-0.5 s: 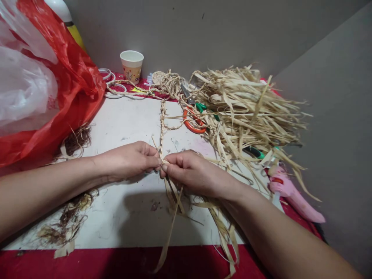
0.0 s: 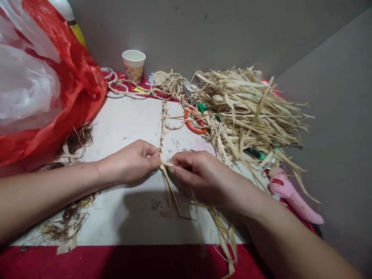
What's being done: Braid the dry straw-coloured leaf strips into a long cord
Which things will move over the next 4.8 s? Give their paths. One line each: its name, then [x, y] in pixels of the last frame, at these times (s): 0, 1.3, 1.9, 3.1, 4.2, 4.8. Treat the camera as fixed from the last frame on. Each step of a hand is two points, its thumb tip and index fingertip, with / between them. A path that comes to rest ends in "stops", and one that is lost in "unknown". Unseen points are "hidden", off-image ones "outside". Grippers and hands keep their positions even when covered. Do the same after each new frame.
left hand: [162, 164]/[155, 170] [170, 163]/[163, 165] [165, 166]/[162, 173] [156, 179]/[157, 182] [163, 166]/[160, 176] [165, 167]/[157, 172]
right hand: [170, 169]/[182, 180] [181, 150]/[187, 168] [163, 159]/[176, 175] [160, 162]/[183, 180] [161, 167]/[163, 176] [162, 171]/[169, 181]

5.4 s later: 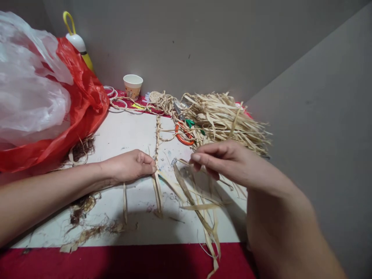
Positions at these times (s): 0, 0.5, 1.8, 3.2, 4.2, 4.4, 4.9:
single dry leaf strip: hidden hidden [219, 194] [186, 197] [182, 206] [183, 209] [188, 211]
right hand: [192, 160]/[197, 172] [236, 111]/[236, 113] [217, 170]/[205, 172] [170, 172]/[173, 170] [158, 176]/[165, 181] [159, 174]/[163, 180] [161, 174]/[171, 184]

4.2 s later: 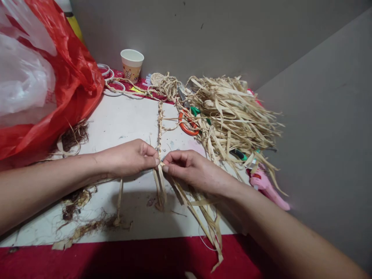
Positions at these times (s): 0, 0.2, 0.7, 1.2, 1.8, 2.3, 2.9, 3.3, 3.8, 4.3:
single dry leaf strip: [187, 201] [188, 206] [194, 208] [199, 211] [196, 208] [211, 198] [187, 203] [193, 202] [181, 205] [185, 203]
right hand: [160, 169]/[167, 174] [161, 166]/[165, 173] [163, 167]/[175, 178] [165, 169]/[178, 177] [163, 170]/[165, 182] [192, 165]/[193, 163] [192, 144]/[189, 135] [175, 167]/[181, 177] [161, 167]/[166, 169] [163, 165]/[164, 164]

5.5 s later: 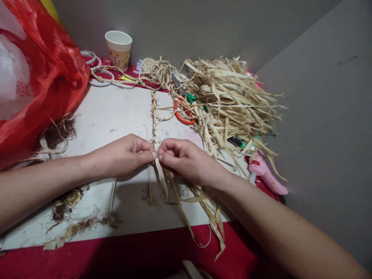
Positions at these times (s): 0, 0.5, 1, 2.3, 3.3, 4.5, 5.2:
single dry leaf strip: [177, 198] [178, 198] [179, 196] [174, 196] [155, 217] [129, 210] [127, 208]
left hand: [161, 155]/[152, 170] [159, 158]/[154, 171] [161, 158]/[153, 170] [156, 158]/[150, 171] [153, 160]/[150, 174] [159, 156]/[152, 170] [156, 158]/[141, 165]
right hand: [158, 159]/[163, 162] [157, 158]/[162, 161] [158, 161]/[163, 160] [155, 161]/[161, 161] [156, 163]/[160, 180] [153, 157]/[162, 174] [150, 161]/[158, 178]

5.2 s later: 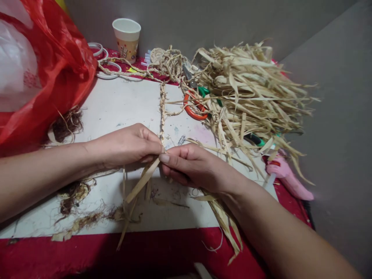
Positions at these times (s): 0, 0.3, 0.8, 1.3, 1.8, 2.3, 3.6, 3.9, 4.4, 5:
single dry leaf strip: [133, 205] [138, 205] [144, 203] [139, 214] [139, 199] [89, 185] [105, 193] [108, 193] [110, 189] [112, 187]
left hand: [165, 154]/[149, 161] [163, 156]/[152, 167] [168, 167]/[168, 182] [164, 175]/[170, 175] [169, 155]/[171, 163] [164, 156]/[162, 168] [166, 159]/[157, 172] [165, 163]/[162, 172] [168, 162]/[157, 168] [171, 161]/[163, 165]
right hand: [159, 157]/[166, 175] [159, 160]/[168, 175] [162, 156]/[179, 179] [159, 155]/[177, 181] [164, 155]/[164, 167] [161, 158]/[167, 172] [160, 174]/[162, 189] [160, 176]/[170, 192] [175, 159]/[171, 147] [177, 144]/[173, 151]

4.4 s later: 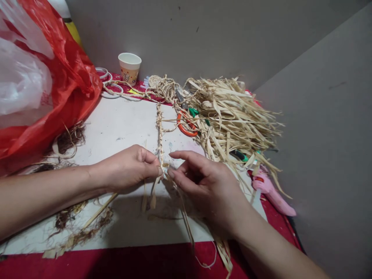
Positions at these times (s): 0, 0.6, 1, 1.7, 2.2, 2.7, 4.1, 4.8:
left hand: [164, 175]/[155, 180] [167, 174]/[160, 178] [164, 175]/[155, 181] [160, 181]/[151, 195] [150, 193]/[152, 198] [142, 167]/[141, 172] [163, 173]/[160, 183] [163, 174]/[158, 184]
right hand: [171, 173]/[167, 161] [172, 159]/[169, 165] [162, 168]/[173, 183] [163, 176]/[174, 188] [158, 174]/[172, 190] [162, 173]/[166, 185] [171, 171]/[172, 186] [167, 175]/[173, 186]

